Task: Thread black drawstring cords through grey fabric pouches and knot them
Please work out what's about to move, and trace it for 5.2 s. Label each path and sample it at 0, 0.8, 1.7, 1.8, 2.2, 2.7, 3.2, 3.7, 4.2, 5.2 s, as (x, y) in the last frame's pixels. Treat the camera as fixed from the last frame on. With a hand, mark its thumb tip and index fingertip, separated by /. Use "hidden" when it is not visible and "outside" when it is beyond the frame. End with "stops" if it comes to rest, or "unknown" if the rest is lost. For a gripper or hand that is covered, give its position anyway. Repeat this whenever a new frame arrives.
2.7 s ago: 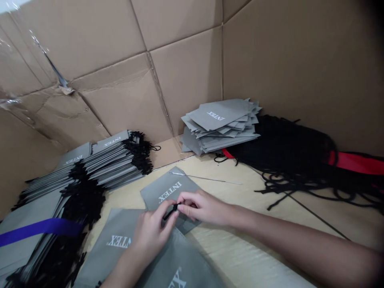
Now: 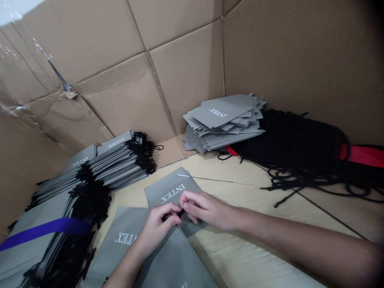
grey INTEX pouch with knotted drawstring: (175, 264) (175, 262) (135, 218) (132, 228) (131, 227) (129, 212) (126, 215) stops
long wire threading needle: (211, 180) (211, 180) (211, 180) (211, 180) (228, 192) (334, 188) (247, 193) (193, 183) (204, 178) (202, 196)
black drawstring cord: hidden hidden hidden hidden hidden (290, 201) (260, 187) (232, 194) (185, 208) (179, 207)
black drawstring cord: hidden hidden hidden hidden hidden hidden hidden (247, 191) (218, 196) (216, 170)
left hand: (184, 215)/(181, 219) (179, 212)/(176, 223) (109, 236)/(115, 234) (105, 250)/(109, 250) (126, 245)/(129, 235) (134, 220)/(138, 209) (217, 209)/(215, 192) (173, 192)/(178, 194) (138, 179)/(143, 189) (163, 188)/(168, 186)
right hand: (181, 206)/(183, 212) (179, 200)/(188, 207) (186, 192)/(192, 199) (188, 193)/(195, 198) (200, 187)/(204, 186) (271, 180)/(267, 178) (217, 186)/(215, 189) (174, 181)/(174, 185) (190, 173)/(188, 162) (189, 189)/(191, 194)

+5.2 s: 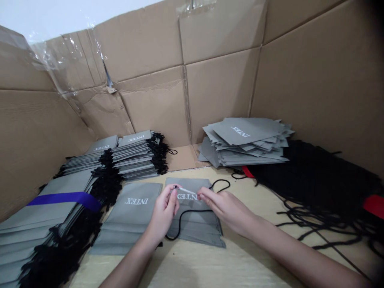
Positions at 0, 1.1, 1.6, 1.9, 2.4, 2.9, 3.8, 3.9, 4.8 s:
long wire threading needle: (219, 205) (220, 224) (305, 179) (254, 179) (249, 201) (260, 206) (261, 209) (261, 209) (258, 204)
black drawstring cord: (189, 211) (210, 228) (267, 228) (235, 225) (235, 234) (244, 240) (247, 244) (247, 244) (238, 229)
left hand: (178, 190)/(181, 189) (202, 209)/(195, 210) (206, 229)/(206, 213) (208, 235)/(203, 217) (209, 224)/(207, 218) (205, 214)/(213, 211) (205, 212)/(209, 209) (206, 213)/(208, 210) (203, 209)/(206, 207)
right hand: (202, 197)/(201, 203) (186, 223)/(184, 216) (263, 148)/(262, 143) (218, 196)/(216, 197) (219, 215)/(218, 218) (222, 213)/(219, 217) (223, 214)/(215, 215) (223, 215)/(215, 216) (225, 207)/(227, 211)

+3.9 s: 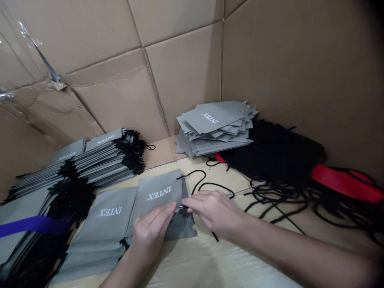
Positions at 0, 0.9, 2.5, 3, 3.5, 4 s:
grey INTEX fabric pouch: (158, 198) (155, 201) (144, 214) (141, 214) (155, 194) (160, 192)
long wire threading needle: (225, 195) (222, 190) (202, 209) (205, 198) (202, 184) (195, 190)
black drawstring cord: (213, 232) (205, 220) (191, 218) (194, 215) (204, 212) (203, 214)
left hand: (172, 211)/(175, 207) (171, 206)/(175, 204) (183, 217)/(180, 217) (181, 214)/(175, 216) (140, 196)/(142, 197) (151, 199)/(151, 200)
right hand: (192, 208)/(185, 210) (193, 200)/(196, 202) (193, 205)/(194, 216) (195, 197)/(196, 207) (203, 180)/(198, 184) (195, 192)/(191, 188)

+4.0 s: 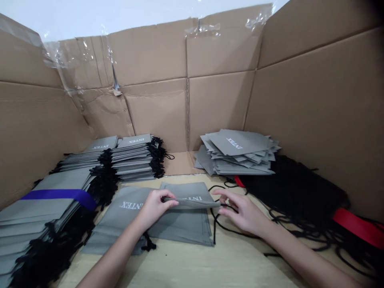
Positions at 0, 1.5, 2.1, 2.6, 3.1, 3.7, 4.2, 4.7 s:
grey INTEX fabric pouch: (190, 197) (193, 199) (193, 195) (204, 183) (206, 185) (215, 168) (225, 166) (222, 169)
long wire threading needle: (219, 204) (210, 203) (215, 204) (219, 189) (217, 190) (235, 177) (241, 173) (237, 175)
black drawstring cord: (225, 228) (220, 222) (221, 224) (237, 234) (242, 241) (242, 208) (249, 211) (248, 214)
black drawstring cord: (221, 187) (221, 187) (221, 187) (221, 187) (221, 187) (221, 187) (218, 214) (231, 218)
left hand: (177, 202)/(176, 203) (162, 182)/(167, 187) (168, 191)/(165, 197) (218, 235)/(224, 239) (232, 235)/(229, 241) (210, 206)/(210, 207) (212, 195)/(208, 192) (204, 193)/(199, 196)
right hand: (219, 206)/(214, 202) (211, 203)/(212, 207) (211, 202)/(213, 206) (220, 192)/(218, 193) (219, 194)/(218, 196) (238, 180)/(236, 182) (244, 176)/(242, 180) (241, 178)/(238, 182)

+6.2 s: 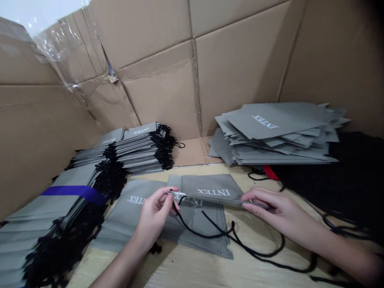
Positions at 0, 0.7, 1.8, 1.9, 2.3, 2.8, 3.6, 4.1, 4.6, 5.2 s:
grey INTEX fabric pouch: (213, 194) (213, 196) (215, 192) (214, 193) (212, 202) (193, 200) (189, 197) (182, 198) (184, 196) (185, 200)
long wire threading needle: (237, 202) (239, 203) (242, 206) (243, 207) (260, 218) (290, 189) (256, 193) (255, 193) (250, 200) (242, 203)
black drawstring cord: (280, 246) (282, 249) (282, 251) (282, 251) (282, 258) (249, 229) (238, 246) (236, 213) (236, 219) (242, 227)
black drawstring cord: (207, 236) (207, 235) (202, 227) (201, 228) (221, 236) (205, 236) (154, 223) (145, 230) (141, 219) (134, 230)
left hand: (177, 193)/(178, 190) (177, 193)/(179, 189) (156, 182)/(155, 181) (152, 181)/(147, 175) (198, 225)/(186, 224) (167, 203)/(159, 213) (163, 205)/(158, 215) (161, 209)/(154, 219) (178, 221)/(202, 210) (197, 212)/(188, 225)
right hand: (242, 204)/(242, 206) (243, 202)/(241, 206) (247, 209)/(242, 209) (246, 210)/(241, 210) (250, 214)/(240, 211) (290, 170)/(278, 170) (218, 208)/(212, 205) (235, 189)/(225, 189) (251, 199)/(241, 197) (247, 200)/(241, 207)

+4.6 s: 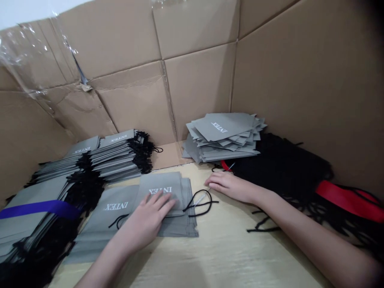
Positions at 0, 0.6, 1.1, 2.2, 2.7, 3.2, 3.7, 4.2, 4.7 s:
grey INTEX fabric pouch: (160, 193) (161, 196) (161, 202) stops
black drawstring cord: (120, 220) (113, 230) stops
left hand: (155, 215)/(175, 202) (170, 204)/(163, 216) (170, 207)/(170, 214) (168, 204)/(168, 213) (168, 205)/(161, 217) stops
right hand: (210, 187)/(205, 187) (206, 187)/(203, 194) (206, 187)/(201, 194) (206, 191)/(199, 198) (206, 190)/(199, 198) (207, 191)/(199, 199) (207, 191)/(199, 198) (206, 192)/(198, 199) (205, 194)/(197, 201)

